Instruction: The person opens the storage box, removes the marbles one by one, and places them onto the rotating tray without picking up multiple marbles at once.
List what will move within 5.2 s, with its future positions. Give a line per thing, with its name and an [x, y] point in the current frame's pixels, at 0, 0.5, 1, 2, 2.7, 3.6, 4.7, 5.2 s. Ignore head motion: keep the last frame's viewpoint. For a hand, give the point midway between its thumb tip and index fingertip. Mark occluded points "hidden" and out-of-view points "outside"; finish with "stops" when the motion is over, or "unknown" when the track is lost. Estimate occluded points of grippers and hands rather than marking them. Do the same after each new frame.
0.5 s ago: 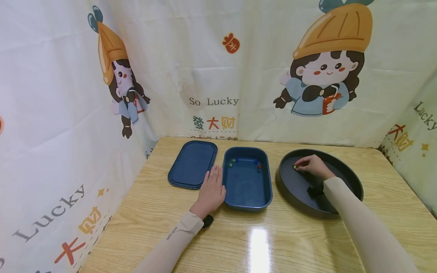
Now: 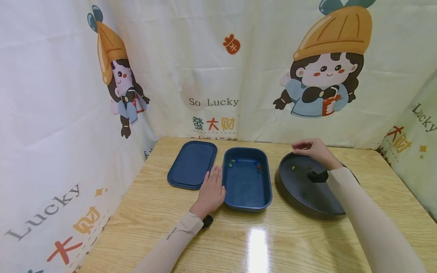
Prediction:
green glass marble: [230, 165] [230, 165] [230, 165] [230, 168] [234, 157] [284, 162] [309, 175] [309, 176]
right hand: [293, 149] [245, 150] [232, 163] [228, 170] [234, 158] [285, 164] [311, 178] [312, 177]

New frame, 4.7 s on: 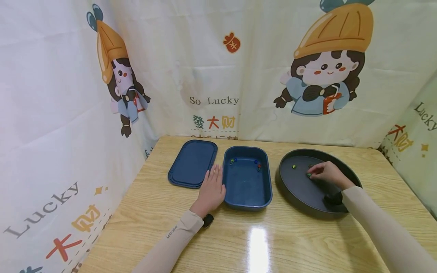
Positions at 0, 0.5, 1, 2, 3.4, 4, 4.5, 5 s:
clear dark glass marble: hidden hidden hidden hidden hidden [238, 160] [281, 160] [302, 171]
right hand: [311, 177] [312, 176] [298, 151] [234, 160] [228, 169] [237, 159] [282, 162] [305, 175]

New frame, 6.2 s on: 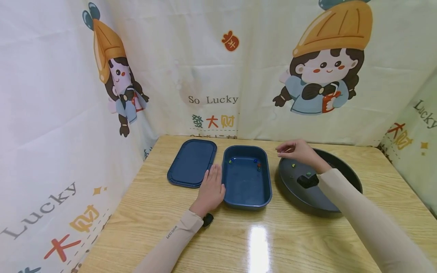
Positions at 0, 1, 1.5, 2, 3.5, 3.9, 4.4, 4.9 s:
yellow-green glass marble: [230, 161] [230, 161] [229, 165] [229, 167] [263, 163] [293, 166] [303, 179] [304, 180]
right hand: [278, 154] [233, 162] [228, 166] [229, 168] [263, 166] [296, 169] [306, 182] [307, 184]

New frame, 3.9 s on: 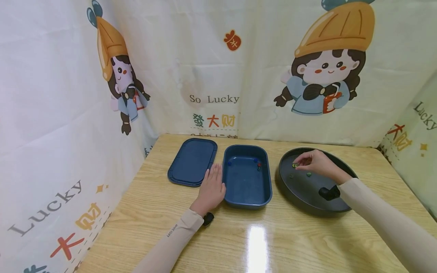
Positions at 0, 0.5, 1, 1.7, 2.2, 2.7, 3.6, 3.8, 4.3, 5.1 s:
yellow-green glass marble: [294, 165] [303, 179] stops
blue glass marble: [230, 163] [230, 163] [230, 163] [230, 163] [230, 163] [230, 163] [230, 163] [230, 163] [231, 158] [279, 144]
right hand: [297, 169] [306, 182] [307, 183] [305, 160] [259, 145] [233, 155] [229, 165] [229, 165] [230, 158] [279, 146]

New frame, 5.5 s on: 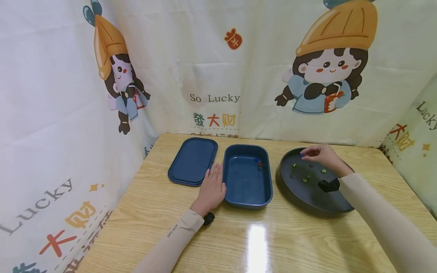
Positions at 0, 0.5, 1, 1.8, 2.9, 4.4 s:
blue glass marble: [302, 156] [303, 167] stops
right hand: [303, 157] [306, 169] [305, 171] [306, 171] [341, 165] [360, 179]

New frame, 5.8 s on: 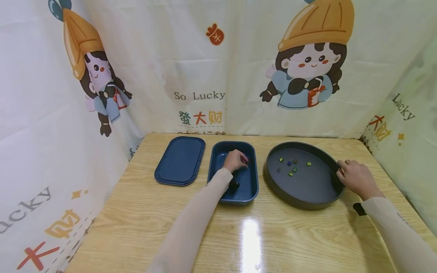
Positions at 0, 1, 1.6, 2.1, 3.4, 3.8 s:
dark teal glass marble: [247, 165] [255, 156] [309, 159] [318, 176] [311, 182] [311, 182]
left hand: [249, 165] [257, 156] [312, 160] [320, 178] [318, 177] [307, 160]

